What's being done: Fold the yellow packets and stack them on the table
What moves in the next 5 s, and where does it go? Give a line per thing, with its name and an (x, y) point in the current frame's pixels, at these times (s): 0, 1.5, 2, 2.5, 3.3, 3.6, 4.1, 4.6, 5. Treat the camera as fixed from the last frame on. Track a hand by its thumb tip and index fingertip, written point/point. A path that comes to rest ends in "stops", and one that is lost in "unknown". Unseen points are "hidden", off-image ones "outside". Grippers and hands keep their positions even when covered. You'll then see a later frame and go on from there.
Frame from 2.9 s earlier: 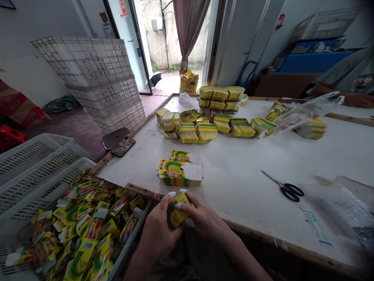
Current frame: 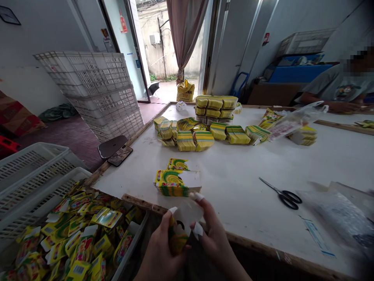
yellow packet box: (181, 229) (112, 223) (103, 219) stops
yellow packet box: (177, 179) (171, 178) (157, 203) (154, 219) (177, 231) (183, 231) (186, 233) (181, 227) (176, 230)
left hand: (186, 243)/(175, 212) (111, 226)/(126, 211) (128, 227)/(148, 206) (138, 228)/(159, 210) (184, 242)/(173, 213) (184, 245)/(175, 214) (184, 246)/(183, 218) (176, 236)/(172, 213) (179, 241)/(176, 210)
right hand: (191, 223)/(195, 197) (183, 191)/(180, 178) (181, 215)/(170, 192) (164, 238)/(164, 219) (187, 226)/(188, 200) (187, 221)/(173, 215) (183, 226)/(171, 210) (187, 228)/(177, 208) (187, 239)/(179, 237)

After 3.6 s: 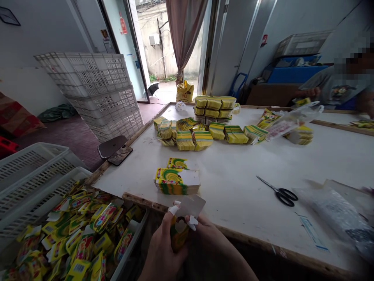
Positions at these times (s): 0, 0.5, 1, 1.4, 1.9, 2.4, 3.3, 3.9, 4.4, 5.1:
yellow packet box: (182, 226) (185, 227) (181, 221) (176, 224) (174, 222) (178, 228) hidden hidden hidden hidden
yellow packet box: (176, 177) (176, 177) (176, 177) (176, 177) (176, 177) (176, 177) (170, 175) (166, 214) (176, 225) (177, 236)
left hand: (183, 240)/(174, 210) (183, 241)/(183, 214) (176, 232)/(171, 209) (178, 236)/(175, 206) (177, 232)/(172, 202) (178, 239)/(175, 206) (138, 214)/(148, 207) (156, 217)/(160, 210) (182, 252)/(172, 206) (186, 243)/(181, 220)
right hand: (186, 216)/(173, 211) (182, 221)/(170, 206) (186, 224)/(176, 204) (186, 233)/(178, 231) (185, 234)/(178, 228) (186, 241)/(181, 229) (184, 187)/(178, 173) (170, 227)/(171, 215) (186, 234)/(178, 240) (178, 243)/(172, 211)

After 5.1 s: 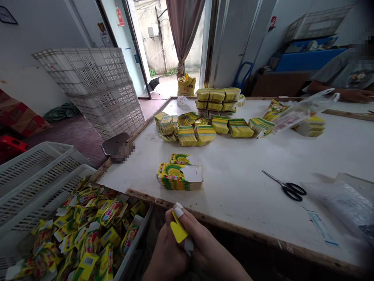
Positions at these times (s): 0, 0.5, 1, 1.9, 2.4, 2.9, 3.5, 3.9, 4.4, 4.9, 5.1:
yellow packet box: (180, 232) (182, 223) (99, 215) hidden hidden hidden hidden hidden hidden hidden hidden
yellow packet box: (179, 173) (179, 173) (177, 171) (154, 223) (170, 212) (179, 211) (188, 225) (186, 225) (178, 235) (180, 227) (178, 228)
left hand: (189, 238)/(184, 216) (185, 234)/(180, 213) (116, 230)/(132, 207) (162, 224)/(159, 217) (166, 216)/(166, 206) (171, 237)/(158, 196) (190, 242)/(181, 215) (188, 241)/(175, 207) (190, 235)/(178, 209) (183, 241)/(177, 209) (182, 242)/(178, 208)
right hand: (181, 239)/(174, 208) (192, 229)/(184, 224) (183, 194)/(185, 172) (166, 253)/(165, 226) (178, 224)/(170, 219) (192, 214)/(184, 220) (201, 223)/(179, 213) (187, 225)/(176, 215) (183, 237)/(171, 211) (191, 238)/(178, 240) (189, 238)/(180, 241)

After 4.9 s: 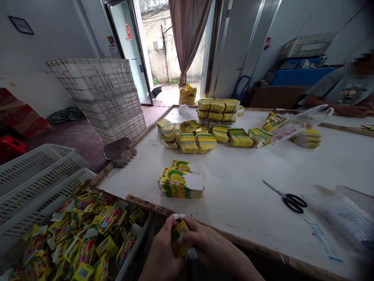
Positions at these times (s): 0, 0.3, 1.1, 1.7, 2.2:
white plastic basket of packets: (74, 235) (74, 235) (65, 266) (59, 272) (62, 280)
left hand: (184, 251)/(178, 217) (183, 252)/(179, 217) outside outside unknown
right hand: (193, 248)/(179, 249) (191, 249)/(181, 251) (126, 268)/(125, 256) (120, 264)/(124, 254) (125, 267)/(127, 255)

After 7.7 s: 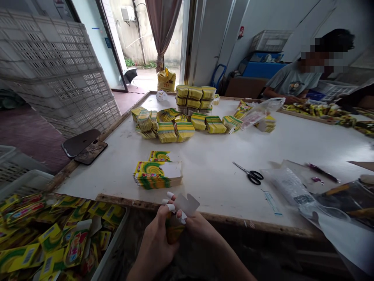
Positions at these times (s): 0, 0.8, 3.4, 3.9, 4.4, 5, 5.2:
yellow packet box: (178, 220) (169, 216) hidden hidden hidden hidden hidden
yellow packet box: (158, 169) (158, 169) hidden hidden (141, 244) (129, 245) (120, 247)
left hand: (173, 233)/(174, 207) (172, 224)/(164, 203) unknown
right hand: (176, 214)/(164, 200) (181, 221)/(170, 221) unknown

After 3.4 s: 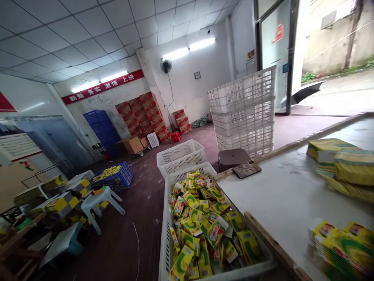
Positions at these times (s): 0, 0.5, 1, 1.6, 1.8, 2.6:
yellow packet box: (345, 247) (345, 247) (345, 247) (345, 247) (345, 247) (360, 249)

